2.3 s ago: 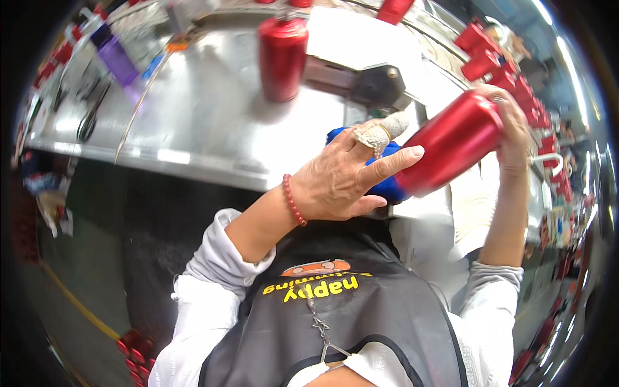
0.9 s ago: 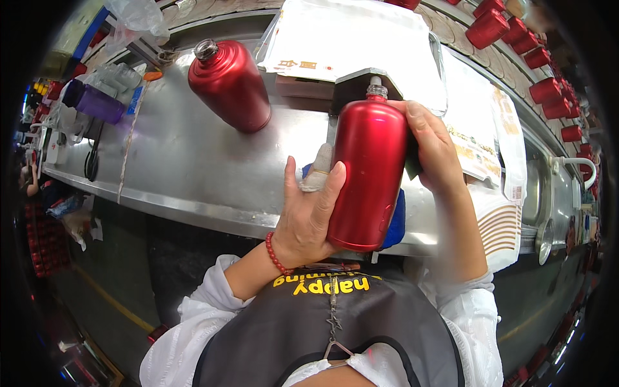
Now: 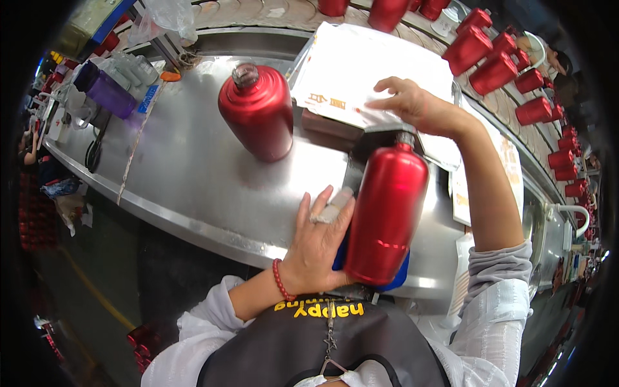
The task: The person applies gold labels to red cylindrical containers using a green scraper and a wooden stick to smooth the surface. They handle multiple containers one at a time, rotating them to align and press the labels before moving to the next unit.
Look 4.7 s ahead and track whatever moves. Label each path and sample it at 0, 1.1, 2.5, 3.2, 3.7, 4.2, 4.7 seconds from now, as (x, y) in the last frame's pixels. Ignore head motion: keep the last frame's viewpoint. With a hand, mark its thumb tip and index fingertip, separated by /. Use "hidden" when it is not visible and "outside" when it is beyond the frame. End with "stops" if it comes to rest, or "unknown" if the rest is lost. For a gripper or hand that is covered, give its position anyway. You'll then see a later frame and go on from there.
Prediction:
gold Chinese character label: (334, 104) (395, 84) hidden (466, 114) (403, 211) (392, 200) (391, 202)
left hand: (365, 274)/(353, 198) (358, 275)/(350, 203) (368, 265)/(347, 193) (362, 266)/(344, 188) (366, 272)/(362, 192) (388, 221)/(360, 152) (372, 196)/(366, 149)
right hand: (399, 108)/(372, 105) (438, 106)/(420, 95) (487, 103)/(485, 100) (477, 101)/(482, 102) (420, 180)/(427, 176) (406, 167)/(414, 162) (405, 162)/(418, 162)

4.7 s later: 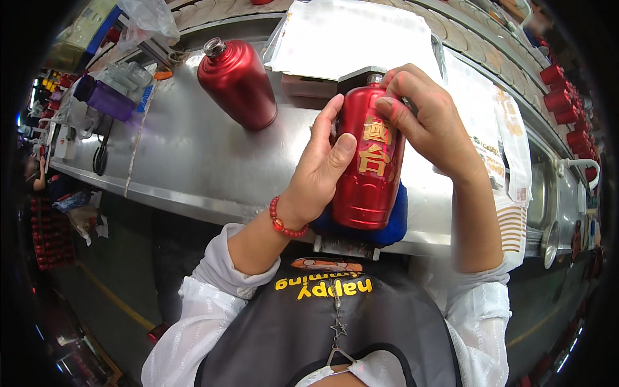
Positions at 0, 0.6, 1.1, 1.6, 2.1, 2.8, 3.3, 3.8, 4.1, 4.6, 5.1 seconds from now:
left hand: (348, 134)/(343, 100) (369, 157)/(342, 101) (366, 155)/(343, 103) (364, 153)/(343, 103) (365, 132)/(348, 96) (368, 113)/(357, 89) (363, 100)/(357, 80) (367, 92)/(374, 85) (369, 99)/(370, 92) (381, 165)/(401, 128) (354, 203)/(367, 160)
right hand: (380, 101)/(396, 101) (379, 103)/(394, 101) (377, 107)/(393, 103) (387, 91)/(388, 88) (391, 155)/(408, 111) (384, 164)/(408, 111) (387, 161)/(407, 114) (403, 141)/(409, 110) (391, 111)/(389, 97) (405, 111)/(390, 98) (404, 139)/(412, 122)

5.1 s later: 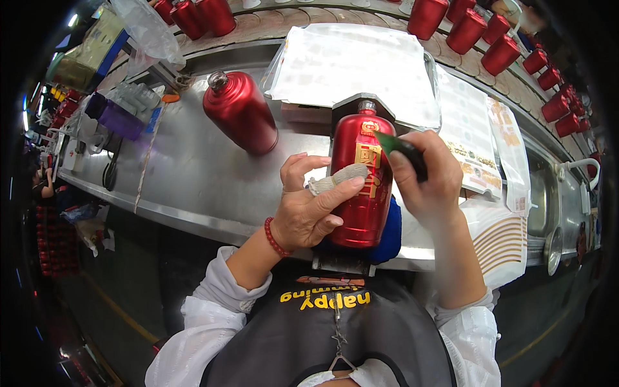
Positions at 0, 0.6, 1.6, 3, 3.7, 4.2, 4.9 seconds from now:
red bottle: (362, 179) (361, 174) (361, 174) (347, 173) (347, 173) (345, 183) (364, 178)
gold Chinese character label: (368, 164) (365, 161) (373, 161) (335, 157) (337, 158) (335, 174) (365, 161)
gold dragon band label with green seal: (479, 171) (479, 171) (479, 171) (471, 169) (493, 149) (476, 122) (456, 141)
green scraper: (400, 153) (418, 194) (400, 140) hidden hidden hidden hidden
left hand: (347, 223)/(360, 182) (368, 238)/(387, 198) (358, 242)/(335, 173) (345, 240)/(311, 168) (347, 240)/(312, 168) (348, 245)/(317, 174) (420, 158)/(425, 127)
right hand: (393, 161)/(400, 144) (425, 179)/(421, 173) (389, 144)/(390, 128) (497, 177)/(499, 187) (518, 131)/(523, 129) (492, 115)/(496, 115) (522, 144)/(525, 128)

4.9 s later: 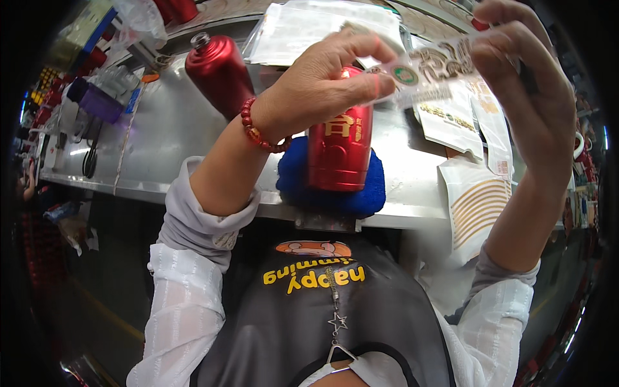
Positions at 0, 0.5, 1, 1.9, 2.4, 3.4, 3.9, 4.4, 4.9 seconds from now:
red bottle: (340, 135) (340, 135) (340, 135) (336, 127) (336, 128) (336, 127) (335, 129) (329, 128) (335, 126)
gold Chinese character label: (340, 118) (340, 118) (340, 118) (338, 109) (357, 113) (331, 110) (324, 111) (310, 113) (339, 108)
gold dragon band label with green seal: (421, 73) (332, 164) (332, 159) (331, 158) (342, 159) (331, 158) (329, 159) (320, 158) (337, 157)
green scraper: hidden hidden hidden hidden hidden (387, 178) (376, 175) (365, 171) (380, 161)
left hand: (388, 90)/(392, 69) (309, 158)/(297, 169) (315, 153)/(299, 162) (321, 197)/(306, 120) (319, 148)/(300, 108) (341, 194)/(307, 127) (340, 195)/(301, 126) (332, 195)/(294, 130) (337, 193)/(315, 123)
right hand: (480, 60)/(483, 50) (382, 168)/(388, 174) (383, 163)/(390, 170) (357, 194)/(366, 152) (369, 194)/(356, 162) (359, 198)/(361, 161) (383, 184)/(392, 149) (370, 151)/(372, 146) (378, 155)/(387, 145)

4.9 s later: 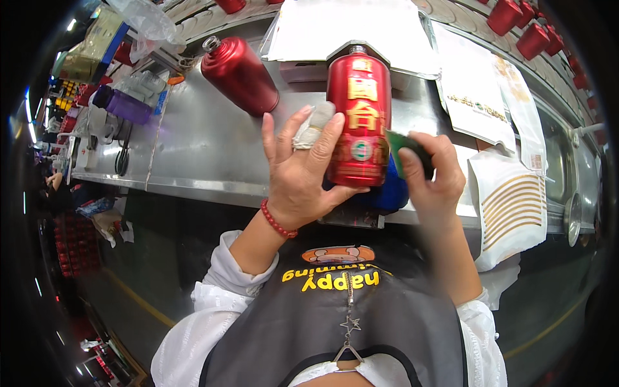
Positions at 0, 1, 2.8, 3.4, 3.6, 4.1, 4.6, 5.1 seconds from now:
gold Chinese character label: (362, 99) (387, 99) (358, 99) stops
green scraper: (406, 155) (407, 169) (410, 167) (396, 163) hidden hidden hidden hidden
thin curved gold strip: hidden hidden hidden hidden hidden (507, 229) (509, 227) (476, 252)
left hand: (363, 188)/(336, 115) (335, 149)/(324, 106) (355, 193)/(327, 127) (340, 194)/(352, 169) (323, 199)/(325, 163) (377, 230)/(390, 216) (485, 239)/(477, 245) (467, 257)/(462, 255)
right hand: (404, 148)/(414, 137) (413, 153)/(409, 139) (406, 154)/(408, 142) (399, 154)/(398, 141) (462, 174)/(452, 153) (509, 249)/(508, 234) (505, 248)/(506, 233) (489, 251)/(492, 235)

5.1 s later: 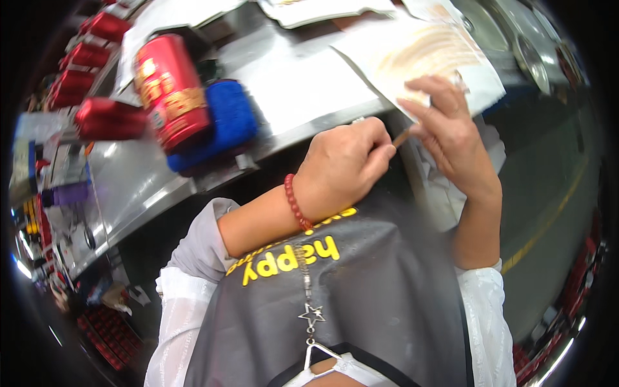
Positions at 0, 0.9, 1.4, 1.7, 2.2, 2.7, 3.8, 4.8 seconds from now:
green scraper: hidden (537, 127) (533, 137) (532, 143) (533, 149) (538, 150) (561, 151) hidden
thin curved gold strip: (401, 138) (487, 107) (494, 115) (488, 111) (490, 113) (493, 115) (497, 112) (486, 79)
left hand: (386, 150)/(379, 150) (369, 126)/(384, 108) (443, 113)/(455, 90) (441, 114)/(450, 89) (443, 117)/(448, 88) (445, 119)/(448, 88) (449, 91)/(450, 76) (478, 101)/(479, 107)
right hand: (417, 129)/(406, 107) (549, 97)/(539, 92) (547, 114)/(541, 110) (547, 129)/(544, 127) (549, 139)/(545, 135) (555, 146)/(551, 141) (581, 147)/(575, 139) (502, 106)/(505, 81)

